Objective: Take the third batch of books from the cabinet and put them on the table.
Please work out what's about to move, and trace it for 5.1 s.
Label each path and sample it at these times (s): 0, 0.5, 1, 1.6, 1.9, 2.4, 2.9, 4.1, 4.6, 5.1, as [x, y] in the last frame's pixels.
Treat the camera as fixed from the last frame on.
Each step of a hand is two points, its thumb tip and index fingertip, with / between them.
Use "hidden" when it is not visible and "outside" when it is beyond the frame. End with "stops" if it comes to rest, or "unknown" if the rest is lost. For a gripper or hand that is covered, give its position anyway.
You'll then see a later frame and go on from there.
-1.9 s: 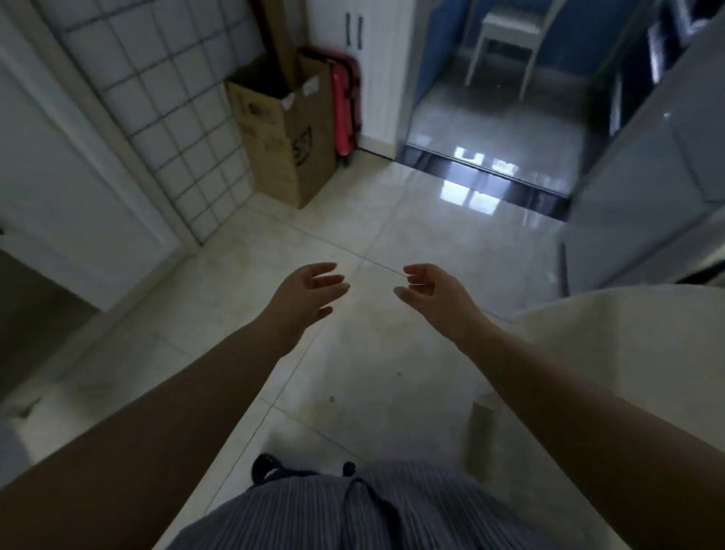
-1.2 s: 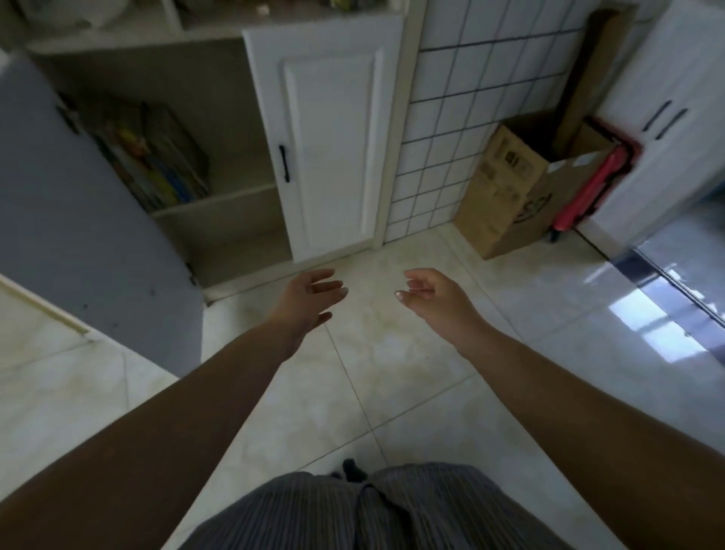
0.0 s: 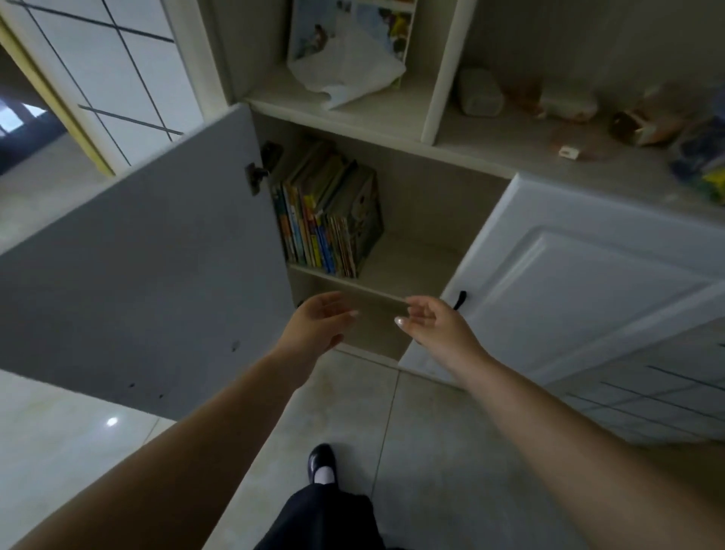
stack of picture books topped by The Street Party: [353, 222] [353, 222] [353, 222] [350, 223] [349, 216] [349, 217] [347, 223] [381, 337] [397, 395] outside
left hand: [357, 314]/[345, 294] [338, 248]/[329, 236] [342, 244]/[321, 224] [348, 241]/[325, 216] [360, 235]/[333, 219] [363, 238]/[331, 218] [358, 232]/[332, 227] [339, 282]/[337, 283] [361, 324]/[370, 326] [501, 539]/[500, 541]
right hand: [394, 315]/[401, 296] [358, 259]/[365, 248] [354, 240]/[356, 225] [357, 236]/[353, 226] [363, 242]/[355, 226] [364, 242]/[356, 226] [359, 249]/[354, 230] [419, 295]/[413, 305] [434, 379]/[432, 381] outside

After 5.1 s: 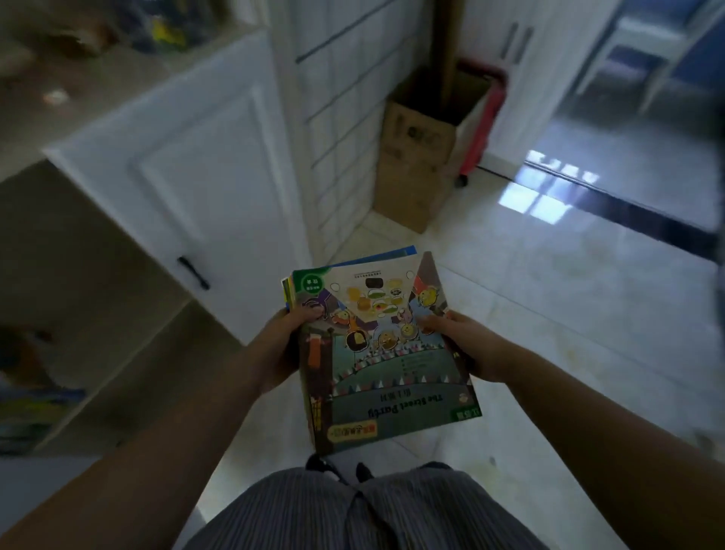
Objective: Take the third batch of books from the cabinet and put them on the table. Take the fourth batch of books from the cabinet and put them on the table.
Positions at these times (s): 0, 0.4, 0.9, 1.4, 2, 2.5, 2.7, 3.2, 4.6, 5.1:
stack of picture books topped by The Street Party: [383, 349] [594, 446] outside outside outside hidden hidden hidden hidden hidden
left hand: [326, 310]/[333, 312] [586, 380]/[589, 390] outside outside outside unknown
right hand: [416, 322]/[412, 325] [707, 452]/[680, 450] outside outside unknown

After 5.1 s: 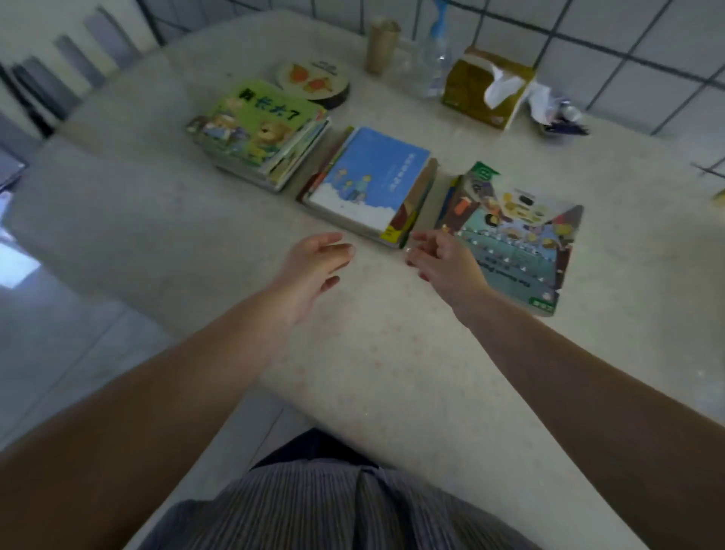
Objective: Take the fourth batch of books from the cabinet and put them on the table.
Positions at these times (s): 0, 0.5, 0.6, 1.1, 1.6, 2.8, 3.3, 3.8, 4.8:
left hand: [353, 249]/[348, 237] [23, 465]/[22, 441] outside outside unknown
right hand: [404, 248]/[407, 238] [78, 427]/[84, 402] outside outside unknown

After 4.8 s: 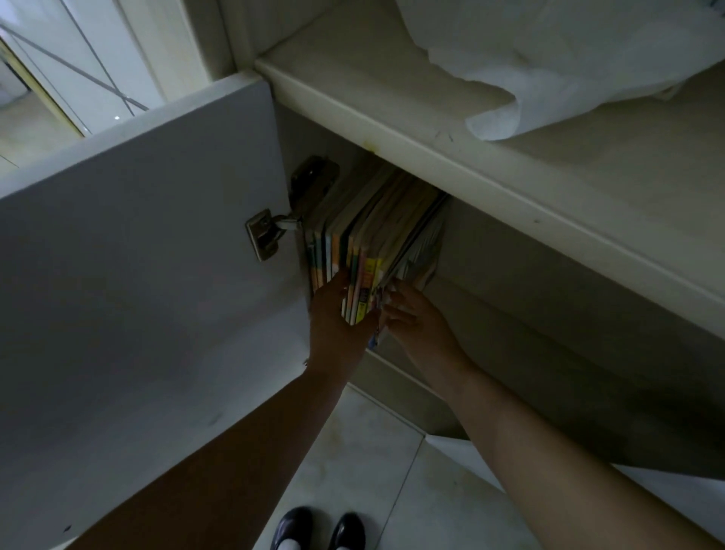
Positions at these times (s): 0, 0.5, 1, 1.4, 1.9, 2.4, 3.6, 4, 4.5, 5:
stack of books topped by Caterpillar's Home: [385, 252] [394, 244] [392, 259] [411, 359] outside outside hidden hidden hidden hidden
left hand: [380, 309]/[351, 271] [403, 299]/[359, 242] [406, 290]/[370, 267] [410, 367]/[398, 336] outside/[403, 480] outside unknown
right hand: [388, 323]/[384, 289] [400, 324]/[392, 297] [392, 325]/[391, 279] [439, 372]/[463, 324] [543, 517]/[512, 513] outside unknown

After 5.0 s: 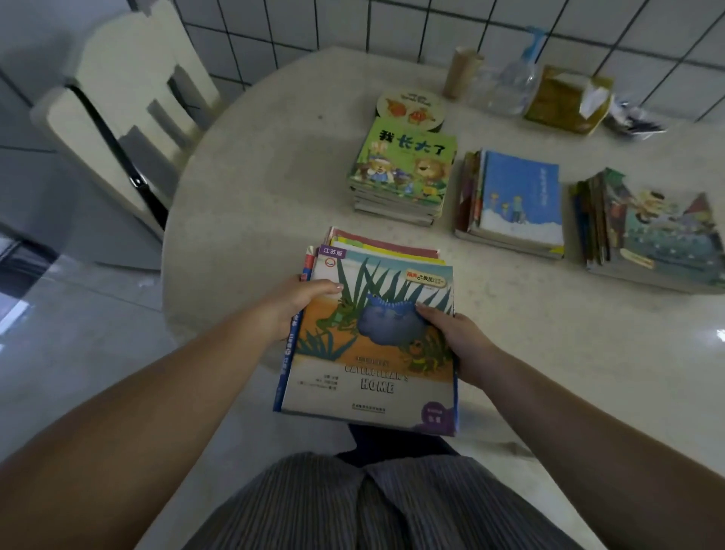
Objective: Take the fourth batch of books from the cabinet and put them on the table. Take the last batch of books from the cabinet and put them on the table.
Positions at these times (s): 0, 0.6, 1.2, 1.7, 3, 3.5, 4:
stack of books topped by Caterpillar's Home: [372, 335] [374, 283] [373, 283] [374, 285] [452, 467] hidden hidden
left hand: [342, 288]/[346, 289] [360, 248]/[356, 251] [359, 244]/[352, 249] [352, 245]/[350, 239] outside unknown
right hand: [412, 306]/[410, 320] [414, 268]/[413, 276] [416, 264]/[420, 283] [440, 259]/[460, 259] outside unknown

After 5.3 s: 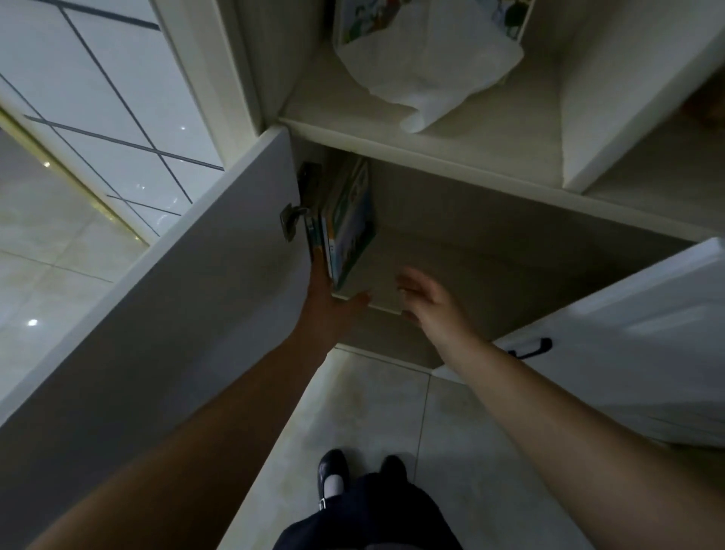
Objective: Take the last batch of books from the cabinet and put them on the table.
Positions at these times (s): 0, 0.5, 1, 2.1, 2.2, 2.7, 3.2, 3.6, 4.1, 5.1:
stack of textbooks topped by a green math book: [343, 221] [342, 221] [343, 222] [357, 235] [365, 249] [394, 354] [404, 409] [404, 472] outside hidden
left hand: [374, 294]/[331, 241] [365, 251]/[315, 217] [368, 236]/[324, 223] [364, 232]/[353, 234] [367, 237]/[355, 234] [370, 299]/[374, 290] [369, 352]/[388, 356] [379, 411]/[398, 411] outside unknown
right hand: [400, 291]/[394, 266] [368, 251]/[363, 235] [363, 239]/[353, 217] [370, 251]/[355, 226] [379, 255]/[366, 230] [435, 329]/[433, 300] [465, 407]/[448, 381] [464, 497]/[466, 461] outside unknown

